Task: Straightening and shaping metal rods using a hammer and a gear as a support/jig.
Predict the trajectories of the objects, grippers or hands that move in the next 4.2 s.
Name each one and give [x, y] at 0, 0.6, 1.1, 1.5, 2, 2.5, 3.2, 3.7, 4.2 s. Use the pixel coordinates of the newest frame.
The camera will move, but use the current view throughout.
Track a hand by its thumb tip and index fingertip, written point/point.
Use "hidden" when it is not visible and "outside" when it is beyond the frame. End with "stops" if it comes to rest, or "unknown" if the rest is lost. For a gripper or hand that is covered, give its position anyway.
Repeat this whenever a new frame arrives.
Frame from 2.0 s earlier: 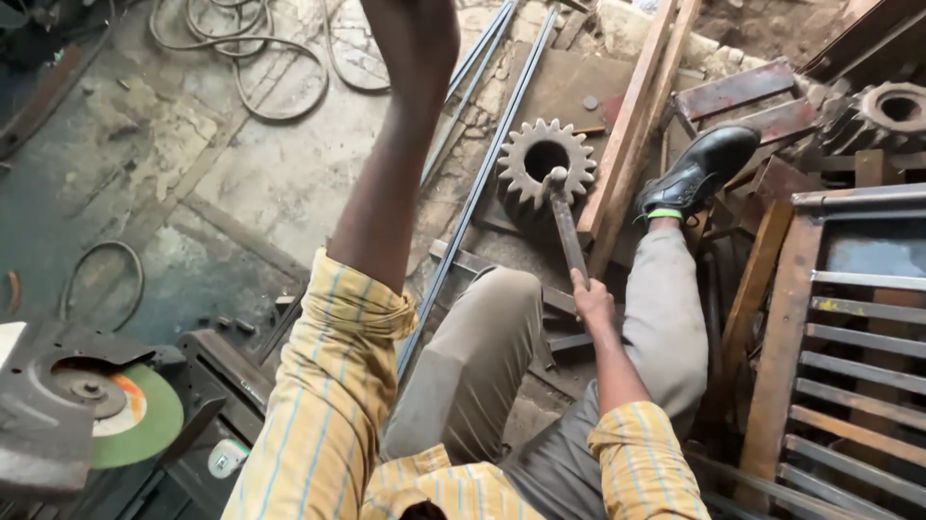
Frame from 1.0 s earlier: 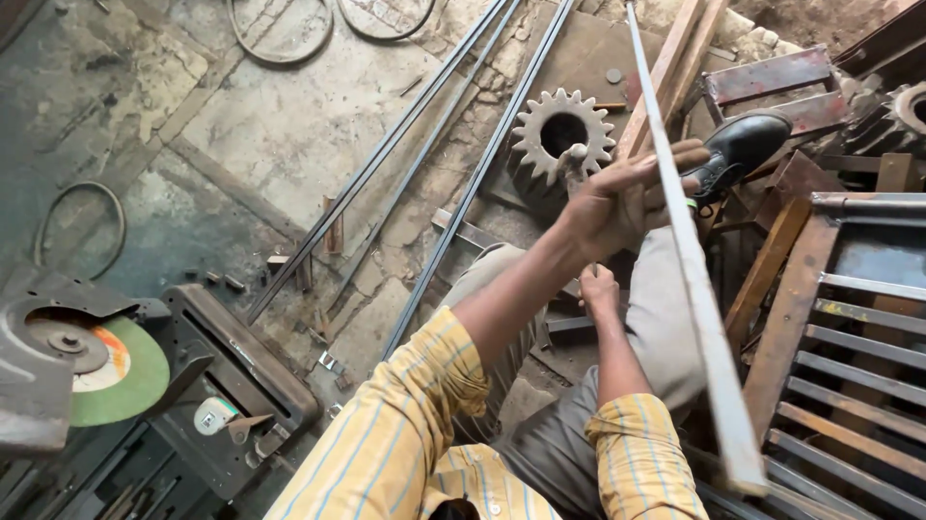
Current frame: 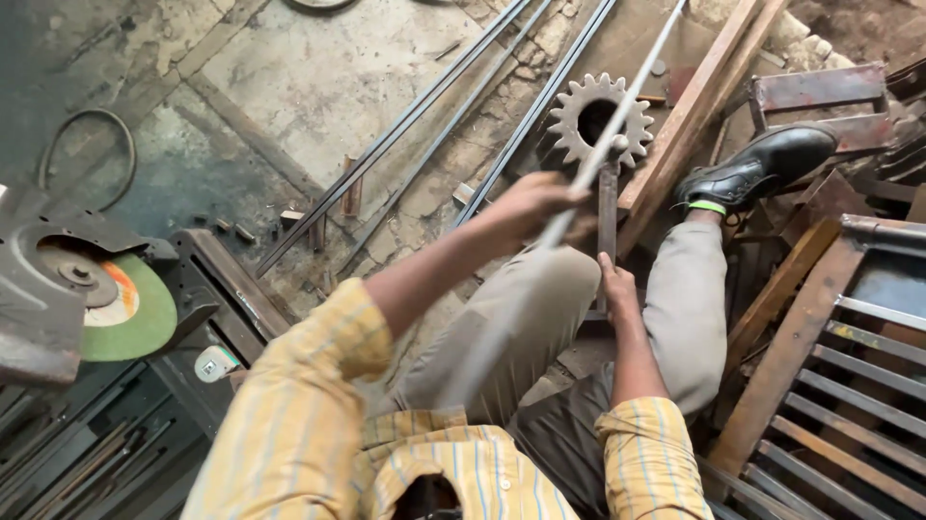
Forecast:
ball-peen hammer: [608, 214] [637, 186] [810, 122] [661, 82] [631, 147] [635, 169] [651, 154] [633, 195] [633, 193]
long square steel rod: [586, 176] [556, 157] [527, 192] [500, 207] [491, 233] [506, 218] [490, 248] [578, 148] [778, 173]
left hand: [580, 193]/[578, 201] [428, 302]/[425, 301] [382, 354]/[379, 350] [360, 384]/[356, 380] [346, 412]/[343, 406] [369, 390]/[368, 394] [349, 405]/[342, 421] [485, 272]/[486, 273] [762, 260]/[818, 260]
right hand: [600, 257]/[593, 271] [636, 232]/[611, 255] [723, 165]/[706, 136] [642, 161]/[628, 174] [619, 210]/[616, 220] [626, 228]/[610, 243] [638, 196]/[624, 220] [626, 242]/[631, 261] [624, 244]/[630, 259]

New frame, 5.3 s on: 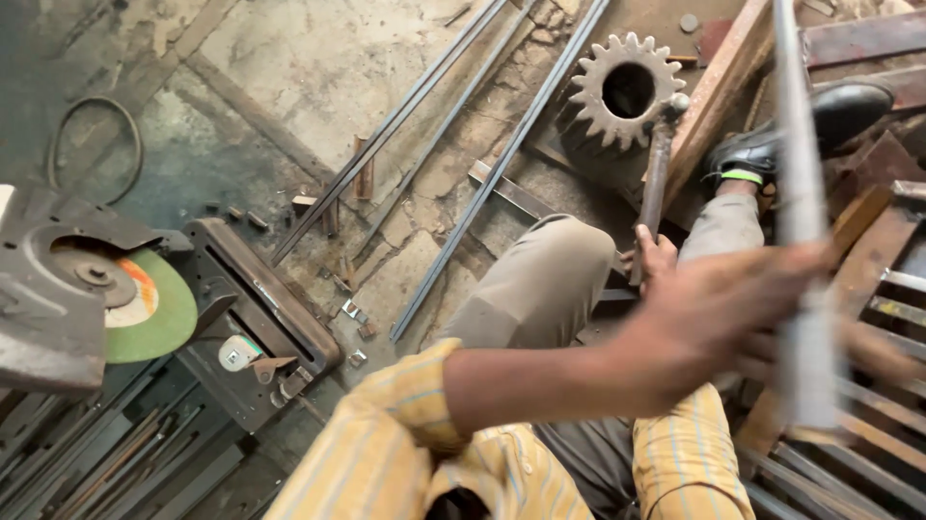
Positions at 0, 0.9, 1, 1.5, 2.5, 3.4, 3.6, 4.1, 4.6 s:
ball-peen hammer: [657, 176] [780, 68] [656, 119] [643, 170] [639, 173] [689, 141] [836, 90] [682, 144] [639, 173]
long square steel rod: [799, 159] [555, 148] [557, 150] [596, 140] [857, 151] [540, 170] [523, 212] [494, 259] [566, 139]
left hand: [775, 256]/[804, 297] [411, 321]/[404, 316] [412, 321]/[404, 317] [485, 292]/[494, 312] [848, 237]/[908, 297] [398, 359]/[395, 352] [369, 410]/[358, 415] [336, 444]/[333, 445] [433, 298]/[431, 294]
right hand: [639, 224]/[636, 239] [711, 156]/[696, 149] [655, 178]/[655, 189] [636, 217]/[635, 242] [631, 222]/[629, 245] [676, 209]/[650, 223] [754, 183]/[726, 179] [658, 193]/[647, 220] [632, 220]/[630, 249]

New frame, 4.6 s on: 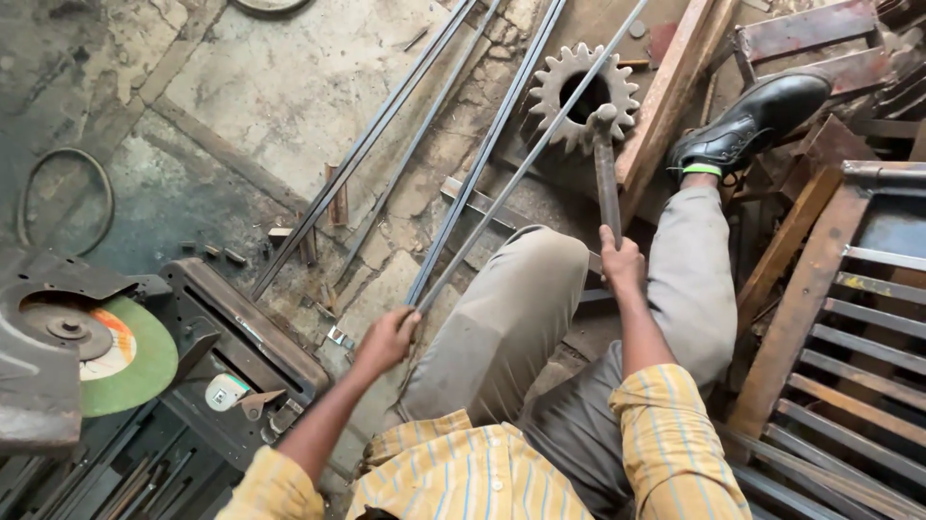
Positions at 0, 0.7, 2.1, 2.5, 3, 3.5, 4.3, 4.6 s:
ball-peen hammer: [606, 181] [612, 182] [707, 104] [611, 146] [601, 179] [611, 181] [617, 151] [634, 161]
long square steel rod: [532, 155] [781, 177] [541, 139] [556, 131] [551, 156] [763, 144] [649, 156] [559, 125]
left hand: [419, 319]/[417, 316] [795, 350]/[839, 337] [444, 270]/[434, 277] [459, 266]/[448, 270] [450, 293]/[457, 310] [779, 247]/[808, 280] [615, 149]/[671, 198] [474, 247]/[466, 237]
right hand: [604, 226]/[606, 254] [608, 227]/[609, 252] [666, 189]/[645, 198] [612, 193]/[615, 206] [601, 226]/[603, 242] [607, 228]/[605, 249] [613, 235]/[606, 247] [632, 216]/[614, 234]

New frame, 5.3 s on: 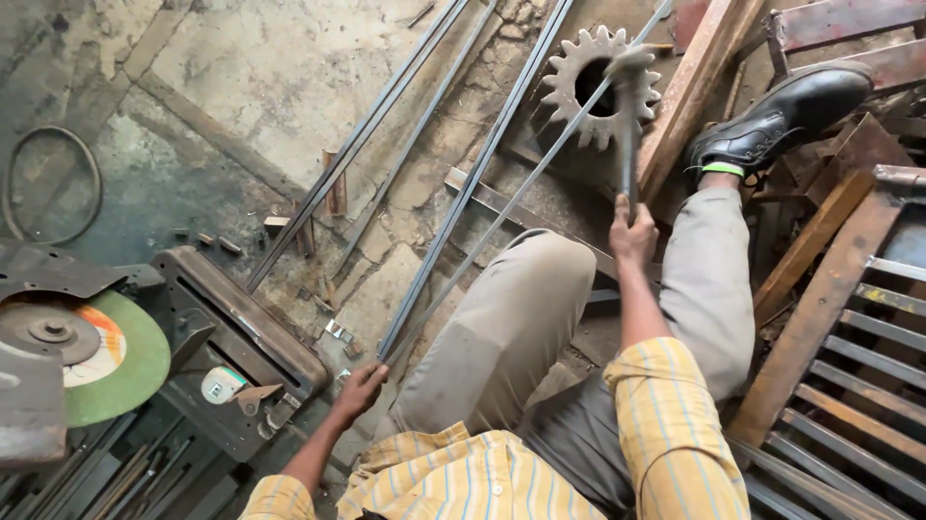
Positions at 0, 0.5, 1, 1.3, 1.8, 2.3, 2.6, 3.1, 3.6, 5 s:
ball-peen hammer: [628, 142] [623, 170] [636, 184] [639, 182] [632, 179] [662, 174] [829, 150] [665, 146] [622, 184] [623, 184]
long square steel rod: [532, 179] [569, 147] [796, 223] [863, 215] [787, 219] [536, 173] [508, 225] [483, 261] [557, 156] [674, 202]
left hand: [386, 367]/[385, 382] [472, 287]/[474, 291] [763, 273]/[798, 191] [844, 256]/[890, 230] [756, 248]/[818, 250] [405, 354]/[400, 369] [356, 445]/[356, 445] [339, 472]/[335, 477] [443, 311]/[438, 301] [617, 307]/[641, 333]
right hand: [628, 192]/[631, 199] [620, 225]/[626, 238] [629, 234]/[627, 256] [630, 234]/[627, 253] [631, 234]/[626, 251] [664, 231]/[637, 251] [759, 213]/[727, 198] [640, 207]/[640, 221] [617, 235]/[622, 252] [616, 239]/[620, 251]

